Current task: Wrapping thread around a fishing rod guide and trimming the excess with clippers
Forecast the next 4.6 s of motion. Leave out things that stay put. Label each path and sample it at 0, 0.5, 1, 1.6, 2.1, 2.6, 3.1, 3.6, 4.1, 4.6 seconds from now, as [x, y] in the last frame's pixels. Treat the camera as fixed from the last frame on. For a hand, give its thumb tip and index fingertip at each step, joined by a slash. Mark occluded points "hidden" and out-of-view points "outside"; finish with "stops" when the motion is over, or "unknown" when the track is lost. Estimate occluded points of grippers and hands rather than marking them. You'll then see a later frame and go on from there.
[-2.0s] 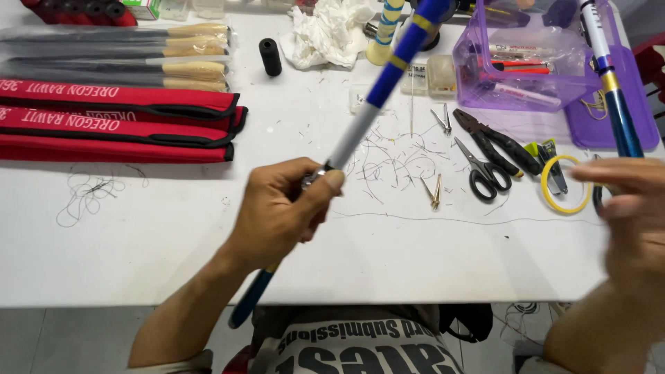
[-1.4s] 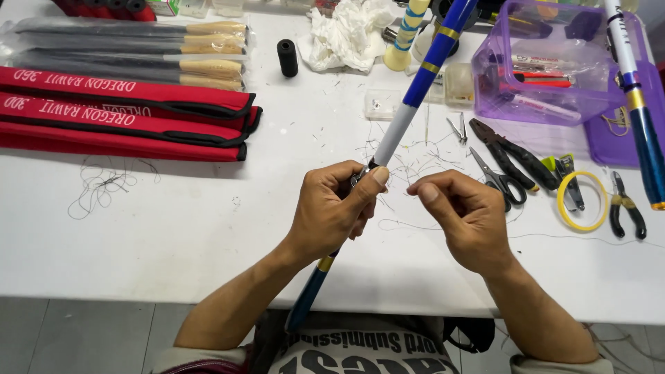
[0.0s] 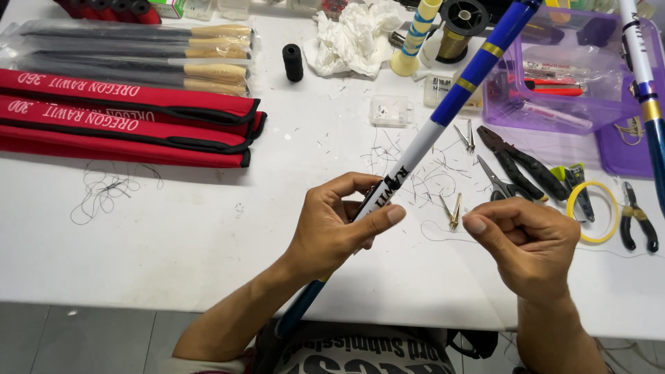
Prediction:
left hand: [399, 212]/[390, 193] [394, 211]/[381, 197] [393, 205]/[398, 202] [398, 219]/[373, 200] [381, 208]/[390, 202] [392, 217]/[372, 192] [381, 201]/[386, 186] [387, 208]/[373, 181] [375, 197]/[385, 186] [388, 211]/[364, 181]
right hand: [468, 216]/[471, 220] [466, 212]/[469, 215] [461, 214]/[464, 217] [469, 219]/[469, 215] [464, 217]/[469, 209] [459, 220]/[464, 212] [458, 219]/[462, 211] [465, 228]/[470, 219] [461, 220]/[465, 213] [464, 220]/[459, 215]

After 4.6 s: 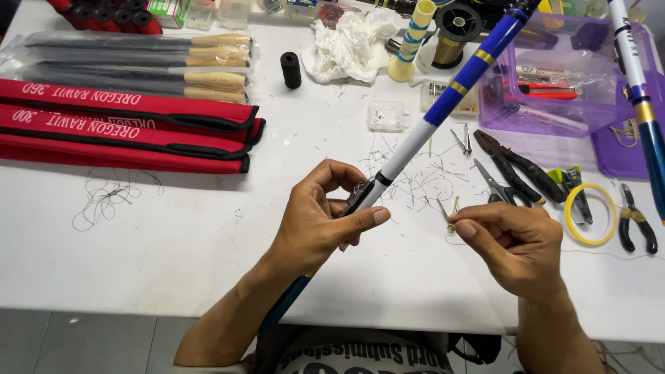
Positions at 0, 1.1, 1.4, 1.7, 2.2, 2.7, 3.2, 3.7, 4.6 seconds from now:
blue and white fishing rod: [394, 167] [385, 162] [389, 166] [404, 170] [406, 169] [404, 176] [415, 173] [418, 177] [403, 171]
thin black wrapping thread: [449, 219] [455, 237] [457, 226] [452, 222] [447, 222] [443, 221] [443, 220] [443, 220] [442, 236]
left hand: [385, 215]/[362, 185] [380, 209]/[350, 186] [379, 212]/[358, 189] [377, 217]/[375, 204] [386, 219]/[375, 200] [396, 238]/[380, 208] [382, 215]/[390, 217] [382, 213]/[387, 212] [388, 221]/[362, 197]
right hand: [462, 223]/[456, 219] [460, 243]/[464, 232] [462, 231]/[466, 220] [456, 228]/[460, 219] [452, 228]/[455, 221] [449, 227]/[450, 222] [449, 226]/[451, 220] [448, 225]/[450, 220] [459, 245]/[451, 234]

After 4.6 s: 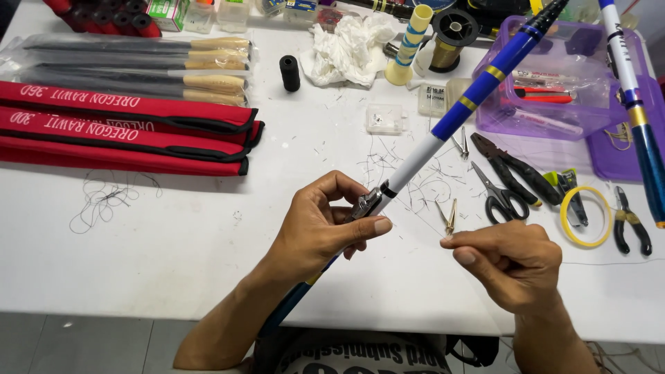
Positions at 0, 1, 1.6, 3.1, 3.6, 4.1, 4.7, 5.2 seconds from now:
blue and white fishing rod: [402, 176] [408, 176] [398, 174] [405, 179] [408, 180] [400, 178] [388, 171] [389, 170]
thin black wrapping thread: [442, 240] [441, 222] stops
left hand: [388, 225]/[362, 201] [391, 228]/[373, 207] [396, 241]/[381, 216] [379, 223]/[377, 215] [390, 236]/[368, 210] [381, 225]/[382, 216] [372, 214]/[367, 216] [382, 230]/[358, 205]
right hand: [458, 249]/[450, 238] [449, 230]/[449, 224] [447, 230]/[446, 225] [450, 233]/[450, 228] [449, 234]/[451, 227] [449, 231]/[448, 226] [454, 224]/[454, 223] [452, 224]/[451, 226]

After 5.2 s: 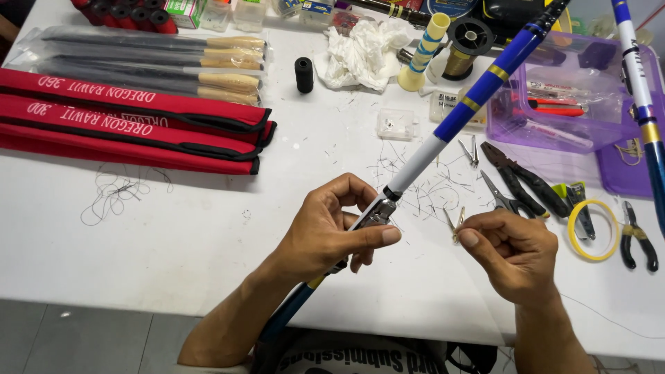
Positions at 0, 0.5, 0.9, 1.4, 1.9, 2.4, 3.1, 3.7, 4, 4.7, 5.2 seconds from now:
blue and white fishing rod: [406, 177] [409, 179] [415, 183] [415, 184] [397, 179] [393, 178] [411, 184] [415, 184] [423, 184] [422, 187] [418, 188]
left hand: [397, 236]/[373, 210] [385, 216]/[387, 213] [391, 226]/[384, 214] [394, 225]/[384, 217] [391, 222]/[365, 206] [389, 221]/[358, 202] [402, 234]/[383, 217] [401, 246]/[388, 217] [388, 218]/[395, 230] [392, 220]/[398, 224] [397, 232]/[392, 228]
right hand: [464, 232]/[463, 235] [463, 234]/[463, 237] [464, 233]/[463, 236] [462, 234]/[462, 238] [473, 250]/[458, 239] [463, 247]/[464, 235] [457, 240]/[459, 232] stops

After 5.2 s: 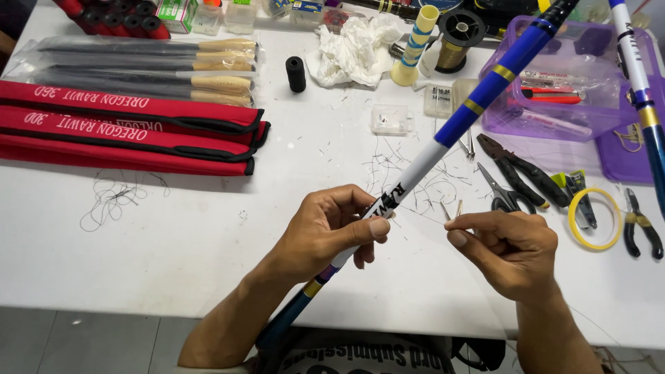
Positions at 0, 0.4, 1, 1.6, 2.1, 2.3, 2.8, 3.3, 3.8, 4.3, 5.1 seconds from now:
blue and white fishing rod: [406, 181] [406, 183] [407, 182] [413, 182] [417, 183] [419, 186] [413, 184] [411, 184] [417, 184] stops
left hand: [386, 225]/[383, 222] [389, 227]/[381, 214] [397, 246]/[378, 218] [392, 244]/[380, 213] [394, 245]/[375, 214] [390, 239]/[375, 224] [394, 238]/[381, 217] [390, 231]/[397, 229] [393, 242]/[396, 230] [397, 254]/[380, 217] [386, 236]/[388, 211]
right hand: [452, 234]/[452, 227] [450, 234]/[451, 229] [452, 235]/[452, 228] [449, 235]/[451, 229] [449, 236]/[449, 230] [450, 236]/[450, 229] [449, 237]/[450, 230] [447, 236]/[449, 230] [448, 238]/[449, 231] [460, 247]/[450, 236] [456, 238]/[455, 233]

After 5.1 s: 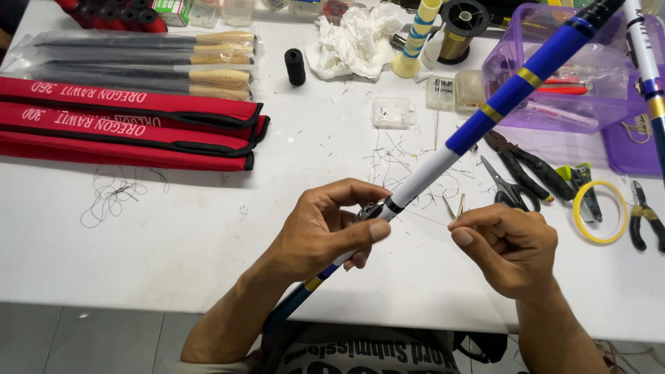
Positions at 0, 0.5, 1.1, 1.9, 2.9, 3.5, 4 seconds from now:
left hand: [385, 230]/[388, 204] [389, 221]/[407, 221] [392, 223]/[392, 226] [390, 227]/[393, 227] [388, 223]/[393, 218] [392, 221]/[402, 225] [393, 226]/[394, 226]

